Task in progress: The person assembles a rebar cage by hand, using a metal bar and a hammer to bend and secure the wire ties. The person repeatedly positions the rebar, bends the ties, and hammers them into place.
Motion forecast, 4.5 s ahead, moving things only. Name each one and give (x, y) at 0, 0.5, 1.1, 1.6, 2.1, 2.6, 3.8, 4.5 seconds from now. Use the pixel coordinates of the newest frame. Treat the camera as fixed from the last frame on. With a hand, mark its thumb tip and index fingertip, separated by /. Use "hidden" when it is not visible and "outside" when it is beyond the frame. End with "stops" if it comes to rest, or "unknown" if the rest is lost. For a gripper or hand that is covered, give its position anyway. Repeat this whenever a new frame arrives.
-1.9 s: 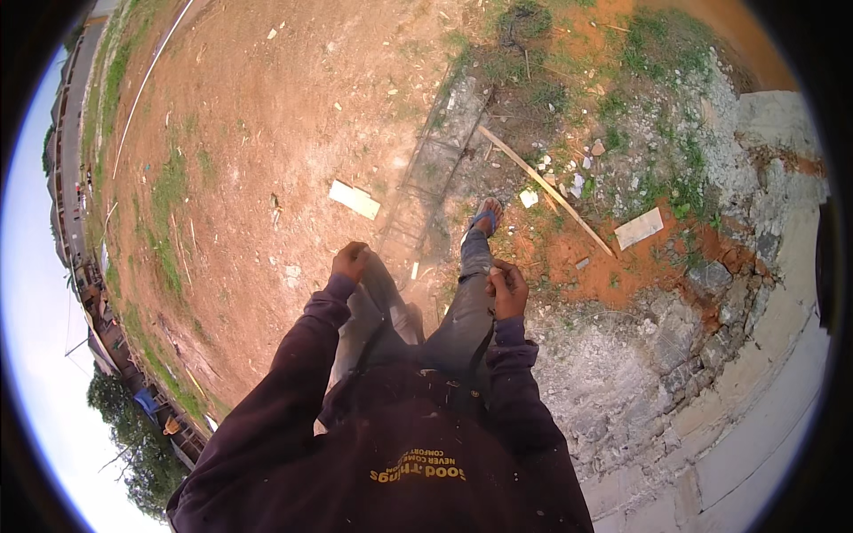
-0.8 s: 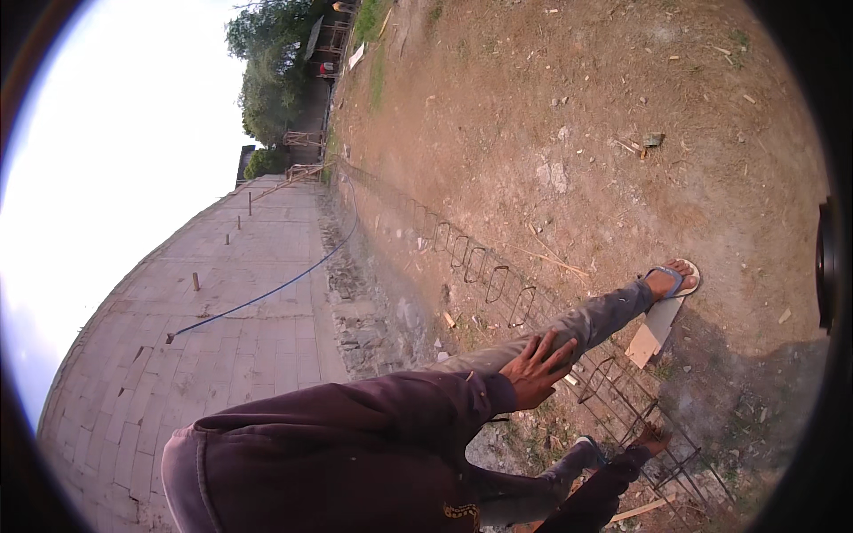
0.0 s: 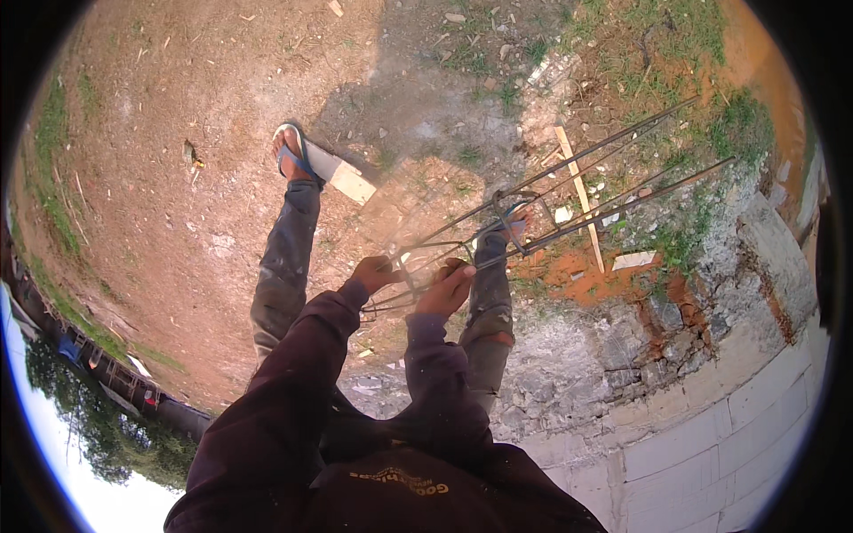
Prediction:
long steel rebar cage: (446, 260) (430, 221) (401, 193) (422, 242) (431, 249) (461, 290) (392, 192) (344, 180)
left hand: (402, 276)/(389, 276) (413, 261)/(411, 276) (380, 208)/(373, 211) (386, 268)/(378, 258) (436, 249)/(408, 221) (453, 236)/(454, 246) (474, 183)/(466, 183) (455, 189)/(442, 210)
right hand: (474, 267)/(445, 266) (493, 225)/(482, 227) (439, 183)/(419, 192) (469, 184)/(432, 188) (496, 253)/(470, 259) (510, 315)/(486, 309) (453, 214)/(452, 209) (541, 324)/(533, 321)

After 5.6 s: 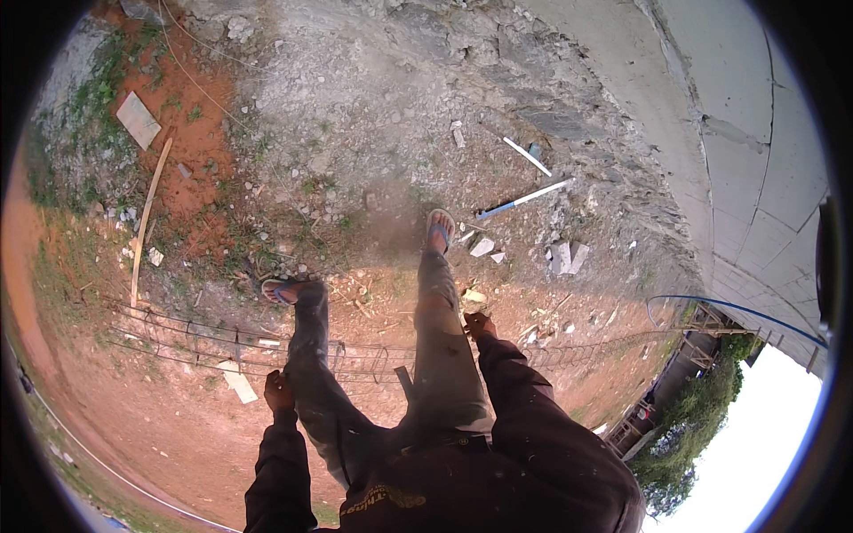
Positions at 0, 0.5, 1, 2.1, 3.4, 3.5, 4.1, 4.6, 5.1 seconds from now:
long steel rebar cage: (313, 356) (313, 356) (313, 356) (313, 356) (313, 356) (313, 356) (163, 366) (168, 360) (177, 354)
long metal bending bar with blue hooked end: (525, 199) (525, 199) (529, 202) (372, 250) (129, 373) stops
shorter hollow metal bar with rusty tip: (522, 153) (522, 153) (521, 151) (210, 443) (146, 410) stops
left hand: (280, 374)/(277, 370) (464, 159)/(460, 147) (467, 137)/(468, 130) (259, 463)/(267, 455) (169, 422)/(173, 421) (169, 416)/(174, 417) (170, 367)/(174, 356) (168, 362)/(172, 370) (170, 353)/(174, 360)
right hand: (463, 315)/(465, 320) (487, 221)/(486, 229) (489, 214)/(485, 218) (432, 293)/(444, 298) (142, 362)/(138, 347) (145, 347)/(142, 331) (147, 363)/(152, 358) (162, 352)/(165, 339) (171, 340)/(175, 329)

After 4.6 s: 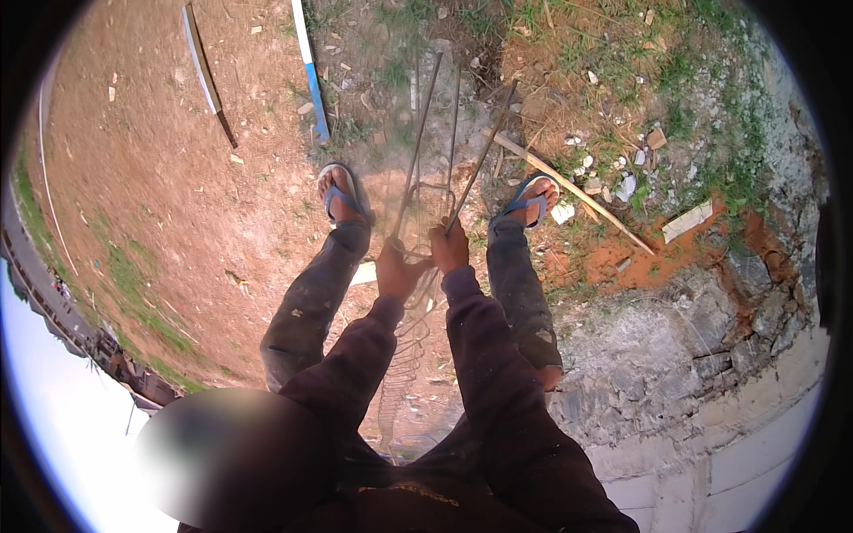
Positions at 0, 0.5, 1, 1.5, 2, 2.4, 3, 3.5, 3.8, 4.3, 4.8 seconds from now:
long steel rebar cage: (424, 240) (421, 238) (457, 233) (460, 213) (450, 203) (459, 205) (484, 214) (455, 217) (439, 198) (426, 189) (449, 194)
left hand: (434, 261)/(403, 244) (440, 248)/(407, 225) (465, 242)/(452, 236) (450, 229)/(442, 219) (427, 208)/(418, 187) (456, 255)/(450, 238) (488, 255)/(488, 245) (435, 245)/(435, 239) (415, 237)/(416, 232) (405, 217)/(410, 225) (438, 231)/(441, 238)
right hand: (435, 228)/(447, 214) (438, 214)/(447, 206) (480, 223)/(463, 197) (475, 221)/(462, 196) (468, 217)/(473, 202) (475, 219)/(463, 194) (506, 217)/(482, 188) (472, 220)/(472, 210) (451, 215)/(460, 209) (438, 204)/(441, 199) (466, 208)/(467, 201)

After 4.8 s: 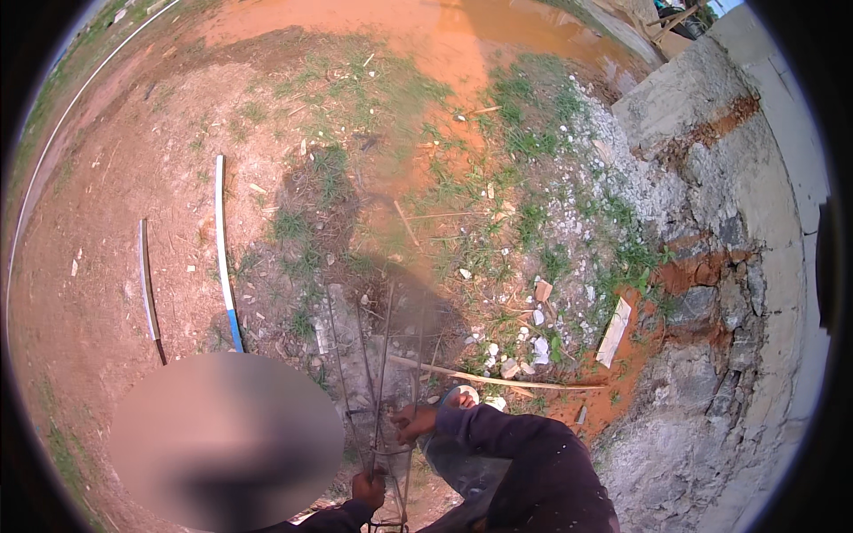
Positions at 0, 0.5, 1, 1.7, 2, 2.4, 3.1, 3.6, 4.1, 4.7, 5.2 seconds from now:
long metal bending bar with blue hooked end: (223, 273) (223, 273) (223, 273) (219, 267) (203, 236) (462, 296) (518, 265) (485, 273) (559, 294) (578, 298) (583, 299)
shorter hollow metal bar with rusty tip: (147, 293) (147, 293) (147, 293) (147, 293) (147, 293) (147, 293) (156, 288) (172, 285) (288, 323) (236, 297) (253, 276)
left hand: (378, 468)/(385, 475) (380, 470)/(374, 477) (217, 325)/(204, 320) (223, 288)/(219, 289) (223, 235)/(221, 268) (411, 270)/(391, 243) (181, 329)/(170, 327) (192, 322)/(186, 331) (323, 366)/(310, 374) (227, 288)/(244, 285) (241, 279)/(257, 262)
right hand: (397, 438)/(397, 433) (395, 438)/(401, 429) (422, 410)/(414, 390) (426, 343)/(424, 333) (447, 305)/(440, 299) (444, 313)/(399, 291) (513, 299)/(487, 294) (480, 316)/(486, 282) (590, 334)/(582, 286) (612, 315)/(608, 286) (620, 314)/(613, 289)

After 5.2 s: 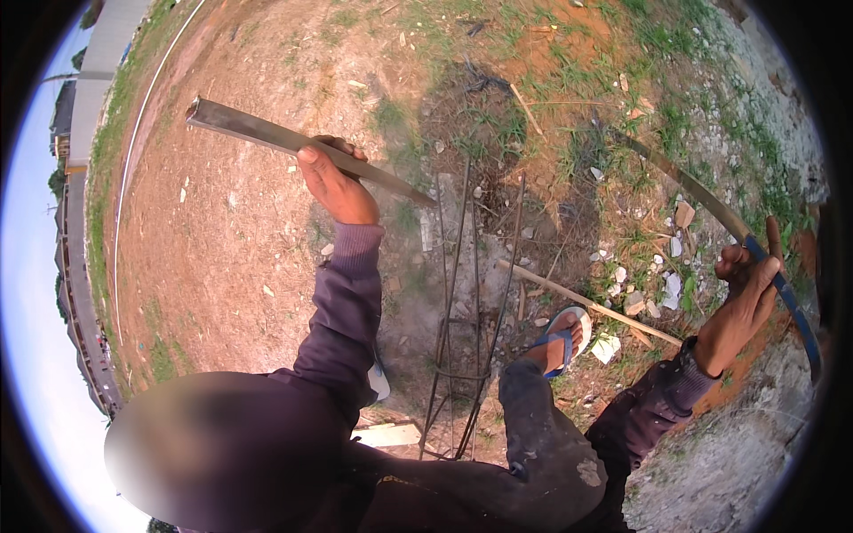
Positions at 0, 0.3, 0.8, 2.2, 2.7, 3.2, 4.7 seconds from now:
long metal bending bar with blue hooked end: (733, 224) (727, 218) (709, 218) (506, 75) outside (447, 48) (474, 96)
shorter hollow metal bar with rusty tip: (313, 151) (317, 166) (312, 154) (259, 227) (227, 232) (253, 234) (272, 232)
left hand: (298, 154)/(329, 141) (325, 183)/(356, 158) (350, 180)/(384, 168) (308, 200)/(357, 215) (253, 244)/(339, 218) (249, 263)/(330, 227) (273, 207)/(321, 235)
right hand: (775, 259)/(768, 221) (773, 254)/(766, 217) (740, 258)/(727, 221) (500, 57)/(480, 50) outside outside (456, 19)/(460, 15)

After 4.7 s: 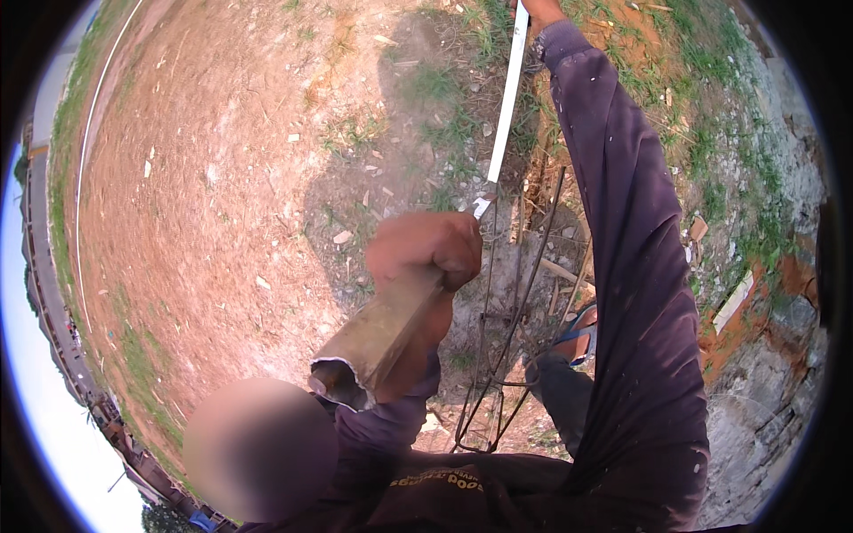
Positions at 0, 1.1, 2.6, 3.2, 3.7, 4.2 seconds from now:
long metal bending bar with blue hooked end: (513, 73) (511, 75) (595, 27) (661, 145) (673, 251) (759, 119)
shorter hollow metal bar with rusty tip: (407, 300) (443, 263) (534, 171) (557, 148) (580, 146) (416, 139)
left hand: (431, 271)/(448, 282) (418, 389)/(467, 270) (564, 207)/(533, 168) (625, 176)/(582, 147) (646, 162)/(602, 145) (409, 163)/(465, 150)
right hand: outside (508, 2)/outside (644, 20)/(581, 22) (680, 140)/(634, 135) (688, 225)/(642, 234) unknown

